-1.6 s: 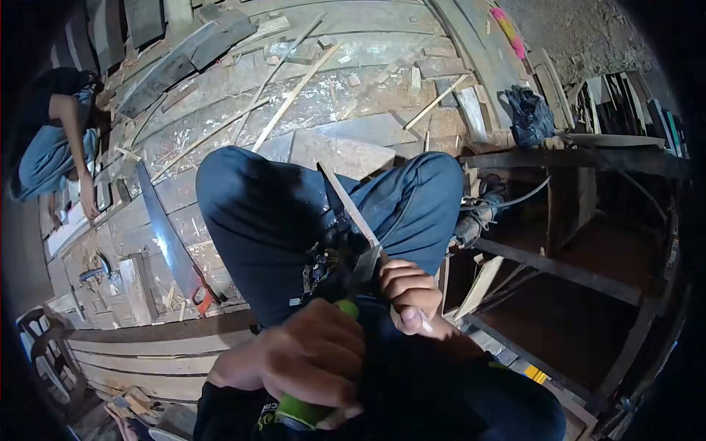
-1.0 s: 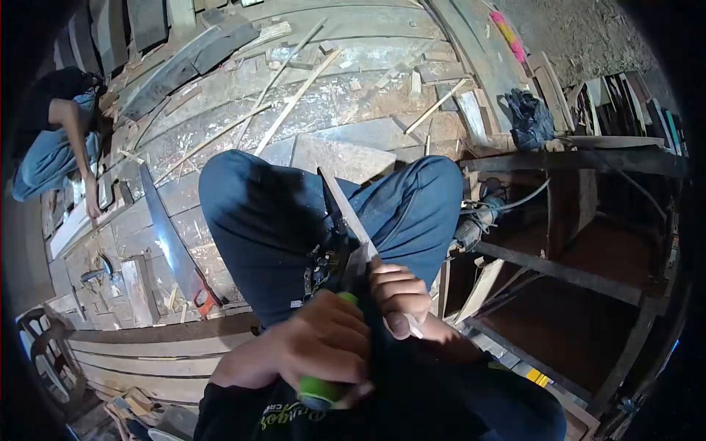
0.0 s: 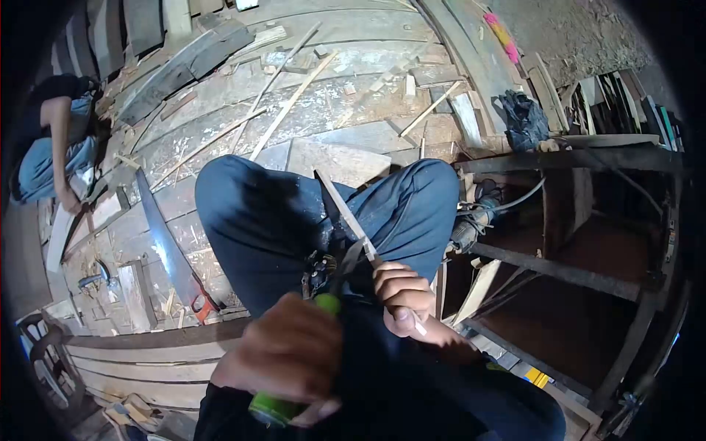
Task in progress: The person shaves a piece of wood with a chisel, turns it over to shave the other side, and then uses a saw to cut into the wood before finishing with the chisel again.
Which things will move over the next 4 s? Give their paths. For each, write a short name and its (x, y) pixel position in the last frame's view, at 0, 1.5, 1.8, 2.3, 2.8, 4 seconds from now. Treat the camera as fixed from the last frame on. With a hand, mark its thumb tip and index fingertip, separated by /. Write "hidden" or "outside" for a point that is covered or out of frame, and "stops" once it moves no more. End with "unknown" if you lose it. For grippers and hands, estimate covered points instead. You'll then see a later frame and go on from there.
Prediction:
green-handled chisel: (328, 302) (317, 271) (345, 249) (258, 198) (327, 249) (282, 228)
thin notched wooden slat: (364, 240) (437, 140) (438, 134) (334, 63) (569, 102) (424, 214)
left hand: (355, 378)/(324, 377) (407, 264)/(405, 233) (430, 252)/(429, 230) (365, 194)/(349, 171) (390, 252)/(382, 222) (301, 206)/(290, 224)
right hand: (397, 315)/(389, 311) (406, 389)/(431, 369) (412, 375)/(422, 364) (493, 381)/(448, 411) unknown

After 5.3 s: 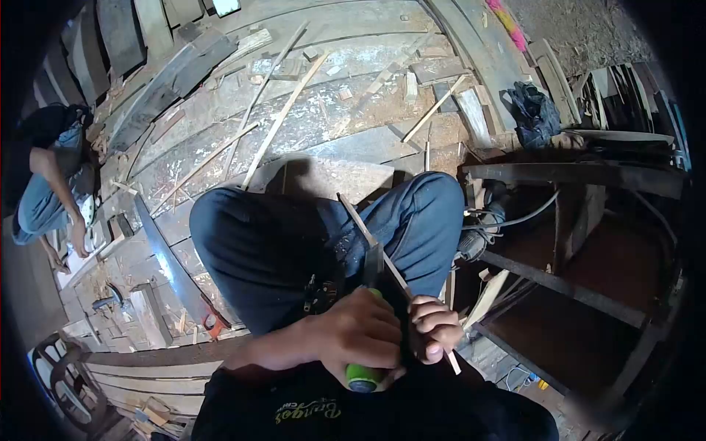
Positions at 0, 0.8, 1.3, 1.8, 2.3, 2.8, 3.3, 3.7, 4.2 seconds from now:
green-handled chisel: (372, 293) (365, 300) (357, 290) (355, 285) (350, 290) (343, 286) (348, 285) (342, 274) (345, 282)
thin notched wooden slat: (390, 267) (389, 267) (382, 266) (378, 266) stops
left hand: (399, 376)/(382, 363) (381, 394)/(381, 374) (390, 368)/(367, 359) (392, 362)/(369, 352) (385, 353)/(362, 349) (378, 361)/(349, 353) (372, 363)/(362, 348) (382, 340)/(361, 331) (375, 370)/(352, 351)
right hand: (432, 349)/(427, 338) (439, 344)/(433, 337) (425, 353)/(424, 342) (419, 355)/(423, 342) (420, 354)/(421, 343) (420, 355)/(423, 343) (426, 354)/(426, 343) (411, 357)/(423, 344) (423, 351)/(425, 342)

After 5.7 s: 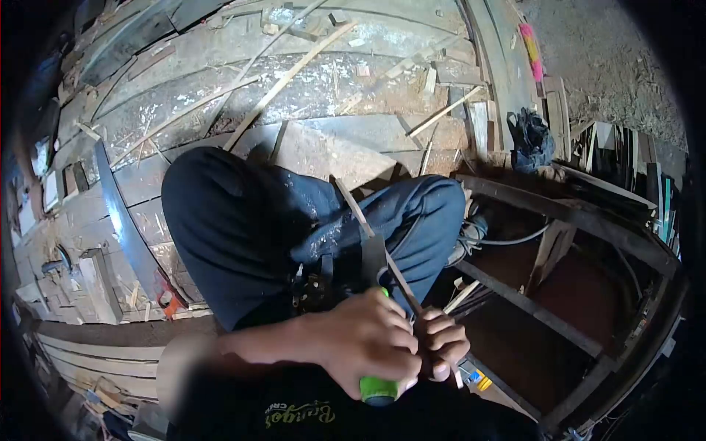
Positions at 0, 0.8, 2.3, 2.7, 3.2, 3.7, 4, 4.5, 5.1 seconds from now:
green-handled chisel: (378, 291) (182, 277) (203, 270) (217, 262) (196, 253) (111, 232) (92, 287) (115, 412) (106, 356)
thin notched wooden slat: (393, 266) (505, 273) (470, 307) (470, 296) (469, 284) (471, 297) (465, 296) (472, 291) (495, 340)
left hand: (405, 371)/(391, 356) (212, 270)/(184, 271) (229, 272)/(191, 262) (235, 264)/(201, 261) (224, 256)/(192, 256) (132, 220)/(122, 232) (107, 266)/(110, 268) unknown
right hand: (437, 367)/(439, 353) (576, 308)/(568, 302) (552, 345)/(542, 345) (558, 335)/(545, 335) (564, 322)/(551, 322) (561, 339)/(548, 337) (556, 333)/(541, 331) (559, 340)/(544, 334) (539, 376)/(530, 355)

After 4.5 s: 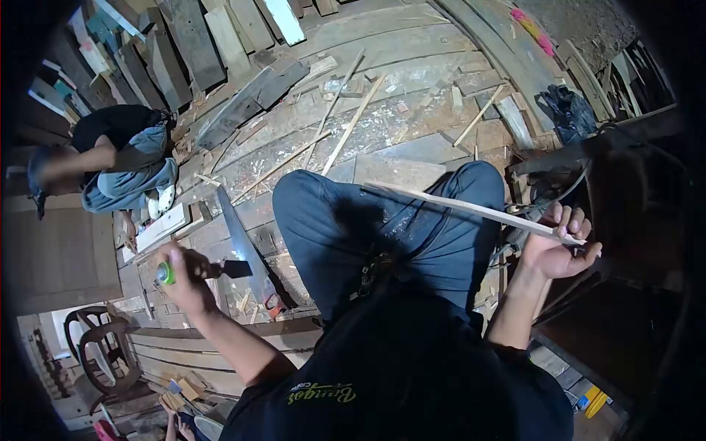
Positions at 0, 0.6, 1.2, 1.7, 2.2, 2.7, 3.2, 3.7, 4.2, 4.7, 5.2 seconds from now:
green-handled chisel: (203, 270) (215, 253) (235, 257) (235, 256) (260, 235) (369, 249) (559, 216) (576, 249) (592, 245) (634, 252) (635, 250)
thin notched wooden slat: (477, 209) (485, 225) (398, 251) (391, 262) (437, 241) (456, 253) (521, 256) (535, 280) (534, 273) (546, 277) (556, 271)
left hand: (172, 246)/(182, 252) (141, 276)/(167, 260) (147, 271)/(172, 275) (144, 271)/(170, 277) (130, 274)/(166, 265) (217, 293)/(260, 170) (309, 212)/(276, 199) (330, 263)/(324, 228) (342, 286)/(347, 253) (271, 212)/(289, 204) (269, 208)/(292, 203)
right hand: (602, 248)/(578, 242) (566, 269)/(544, 245) (374, 311)/(356, 263) (364, 316)/(344, 276) (380, 254)/(409, 180) (515, 234)/(504, 206) (626, 275)/(622, 257) (630, 310)/(628, 293) (633, 315)/(627, 304) (636, 332)/(632, 324) (636, 327)/(636, 317)

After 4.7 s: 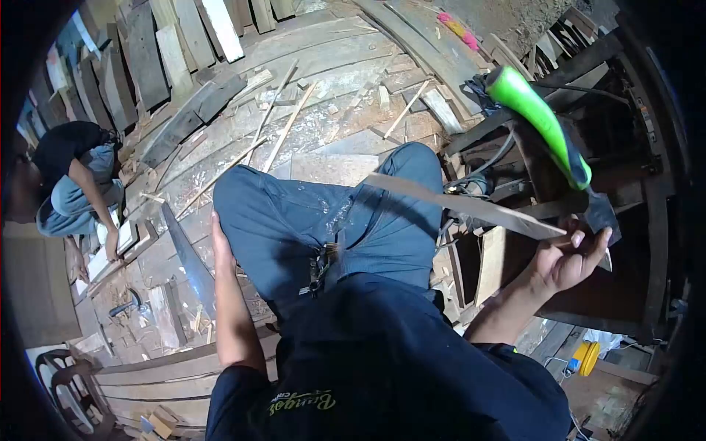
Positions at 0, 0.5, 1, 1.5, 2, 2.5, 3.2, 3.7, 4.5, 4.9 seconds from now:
green-handled chisel: (571, 163) (574, 164) (604, 183) (532, 107) (445, 69) (359, 82) (254, 120) (270, 120) (328, 157) (316, 162)
thin notched wooden slat: (491, 213) (499, 207) (514, 216) (483, 173) (425, 121) (388, 105) (360, 113) (363, 139) (353, 171) (355, 169)
left hand: (213, 212)/(230, 206) (211, 206)/(233, 202) (209, 192)/(214, 188) (229, 242)/(222, 228) (253, 276)/(265, 271) (250, 274)/(254, 272) (206, 104)/(218, 105) (255, 110)/(259, 118) (356, 163)/(341, 165) (339, 165)/(325, 167)
right hand: (606, 235)/(598, 226) (604, 234)/(600, 223) (620, 265)/(612, 255) (598, 188)/(586, 175) (526, 103)/(513, 98) (423, 83)/(426, 87) (380, 114)/(376, 106) (396, 154)/(396, 172) (364, 229)/(383, 221) (369, 222)/(385, 218)

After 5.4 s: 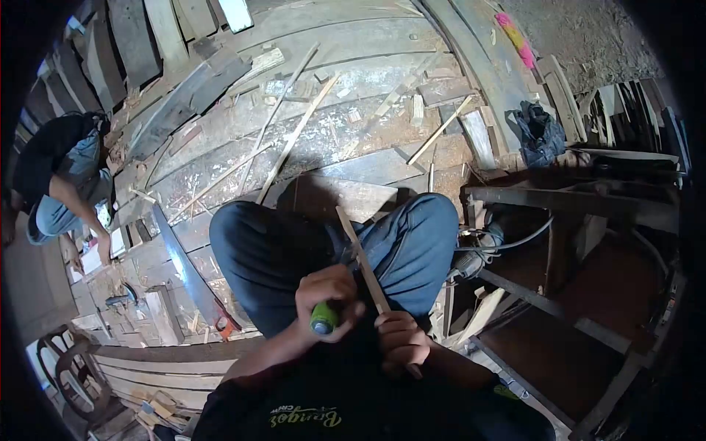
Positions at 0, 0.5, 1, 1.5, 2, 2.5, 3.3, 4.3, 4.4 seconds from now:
green-handled chisel: (333, 289) (336, 292) (336, 305) (331, 293) (335, 292) (329, 301) (334, 288) (348, 317) (357, 314)
left hand: (366, 307)/(349, 306) (370, 311)/(351, 308) (367, 329)/(350, 326) (365, 322)/(349, 319) (364, 318)/(347, 313) (360, 319)/(345, 315) (369, 312)/(351, 310) (383, 351)/(368, 347) (387, 354)/(371, 349)
right hand: (379, 363)/(391, 356) (384, 364)/(393, 355) (375, 368)/(387, 358) (367, 374)/(378, 359) (369, 371)/(377, 362) (370, 369)/(383, 356) (381, 363)/(391, 353) (385, 361)/(393, 350) (387, 365)/(396, 350)

